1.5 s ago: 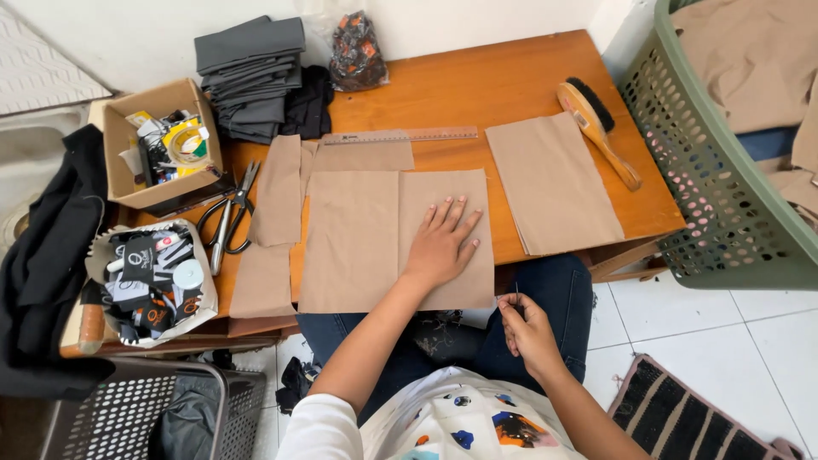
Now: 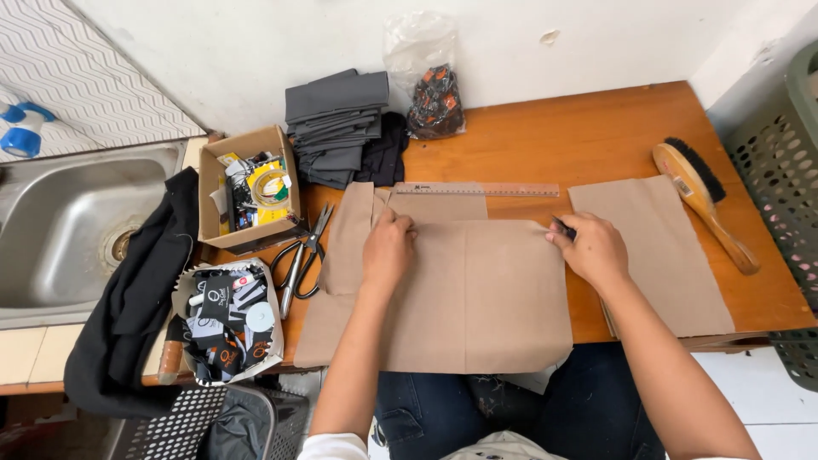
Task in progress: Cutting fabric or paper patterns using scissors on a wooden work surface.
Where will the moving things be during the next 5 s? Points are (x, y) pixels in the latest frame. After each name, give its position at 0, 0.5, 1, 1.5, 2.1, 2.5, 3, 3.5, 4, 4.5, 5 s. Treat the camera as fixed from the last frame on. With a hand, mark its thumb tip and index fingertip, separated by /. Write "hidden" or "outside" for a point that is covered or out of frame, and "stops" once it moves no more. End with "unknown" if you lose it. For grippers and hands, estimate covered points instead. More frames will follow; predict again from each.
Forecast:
tan fabric rectangle with centre crease: (465, 294) (473, 264) (473, 283) (471, 295) stops
small black thread snips: (565, 230) (619, 326) (615, 377) (603, 386) (606, 387) (605, 389) (607, 396) (605, 400) (605, 395) (622, 397) (609, 387)
left hand: (412, 237)/(411, 231) (398, 320)/(407, 309) (460, 396)/(461, 387) (561, 373)/(554, 361) (571, 381)/(558, 369) (568, 378)/(562, 381) (571, 387)/(560, 380) (571, 389)/(558, 379) (572, 391)/(553, 374) (568, 388)/(554, 377) (574, 394)/(563, 386)
right hand: (553, 239)/(555, 228) (583, 315)/(592, 307) (596, 363)/(583, 369) (574, 378)/(575, 380) (578, 382)/(577, 381) (583, 387)/(579, 386) (591, 389)/(581, 389) (575, 394)/(577, 385) (578, 395)/(577, 389) (597, 394)/(594, 390) (577, 381)/(576, 380)

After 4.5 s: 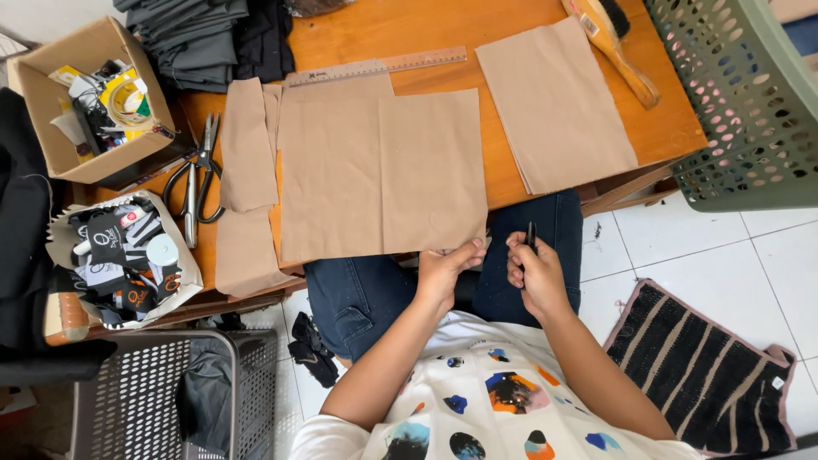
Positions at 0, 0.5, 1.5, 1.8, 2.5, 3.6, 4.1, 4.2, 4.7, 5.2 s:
tan fabric rectangle with centre crease: (381, 175) (382, 177) (387, 178) (390, 177) (401, 177) stops
small black thread snips: (532, 240) (520, 235) (547, 236) (520, 258) (511, 282) (519, 283) stops
left hand: (483, 243)/(472, 239) (488, 247)/(481, 244) (489, 237)/(487, 242) (495, 235)/(495, 236) (498, 239)/(504, 254) (508, 247)/(513, 251) (510, 251)/(508, 258) (512, 249)/(509, 254) stops
right hand: (509, 243)/(508, 241) (491, 236)/(492, 236) (522, 235)/(520, 229) (526, 253)/(502, 260) (518, 261)/(496, 278) (523, 263)/(505, 284) (522, 261)/(502, 282) (523, 260)/(504, 281) stops

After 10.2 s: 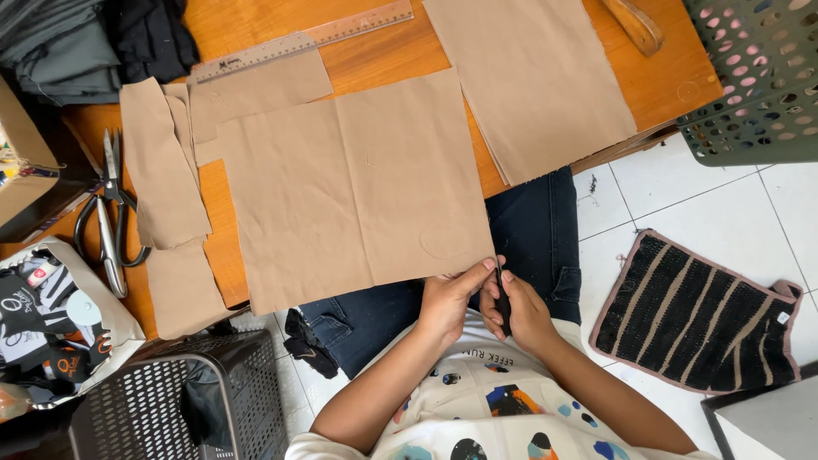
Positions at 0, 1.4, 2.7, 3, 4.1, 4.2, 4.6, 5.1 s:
left hand: (496, 263)/(495, 268) (497, 265)/(491, 250) (474, 248)/(478, 249) (480, 246)/(478, 247) (484, 248)/(488, 279) (486, 250)/(489, 280) (493, 255)/(490, 281) (493, 255)/(490, 281)

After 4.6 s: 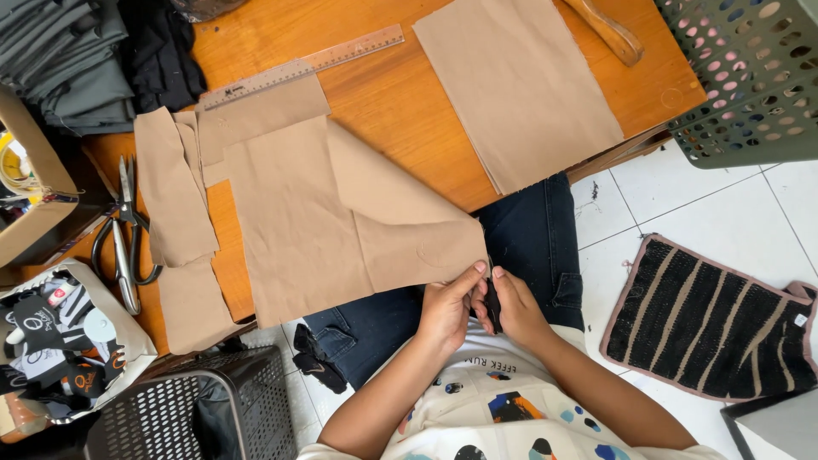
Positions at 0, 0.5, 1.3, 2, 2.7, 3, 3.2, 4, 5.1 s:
tan fabric rectangle with centre crease: (353, 210) (354, 209) (354, 209) (351, 211) (350, 213) (349, 217) (342, 222) (329, 220) (312, 203)
small black thread snips: (492, 296) (492, 297) (492, 296) (501, 286) (492, 248) (492, 240) (484, 244) (477, 245) (471, 237)
left hand: (487, 262)/(486, 288) (487, 262)/(485, 288) (487, 262)/(487, 287) (485, 268)/(480, 268) (484, 268)/(482, 268) (462, 320)/(453, 343) (381, 250)/(386, 241) (424, 204)/(409, 155) (407, 188)/(392, 136)
right hand: (496, 268)/(480, 294) (494, 269)/(480, 294) (496, 268)/(482, 294) (508, 264)/(489, 287) (470, 248)/(469, 242) (471, 243)/(471, 248) (464, 244)/(462, 244) (455, 247)/(455, 249) (453, 233)/(445, 237)

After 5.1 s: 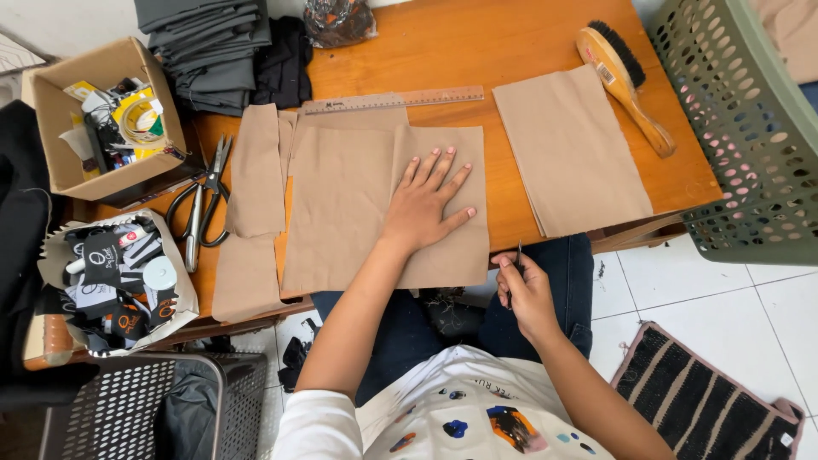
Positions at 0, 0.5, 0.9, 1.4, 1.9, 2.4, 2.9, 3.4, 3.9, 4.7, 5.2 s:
tan fabric rectangle with centre crease: (389, 207) (389, 202) (389, 203) (389, 203) (389, 204) (388, 204) (386, 203) (388, 203) (384, 207) (395, 227) (394, 216)
small black thread snips: (518, 266) (512, 269) (501, 271) (509, 261) (524, 269) (506, 261) (518, 264) (511, 261) (555, 287) (502, 293) (518, 267)
left hand: (474, 211)/(469, 167) (478, 234)/(487, 204) (471, 249)/(488, 221) (473, 251)/(487, 223) (473, 250)/(486, 221) (472, 251)/(487, 221) (471, 250)/(486, 222) (472, 254)/(487, 221) (468, 248)/(478, 210) (485, 214)/(493, 188) (483, 242)/(496, 208)
right hand: (503, 259)/(494, 262) (494, 266)/(486, 267) (480, 273)/(479, 270) (486, 259)/(484, 259) (504, 266)/(499, 268) (483, 258)/(480, 261) (493, 264)/(489, 263) (482, 257)/(485, 258) (537, 279)/(530, 288) (478, 295)/(486, 302) (492, 265)/(491, 262)

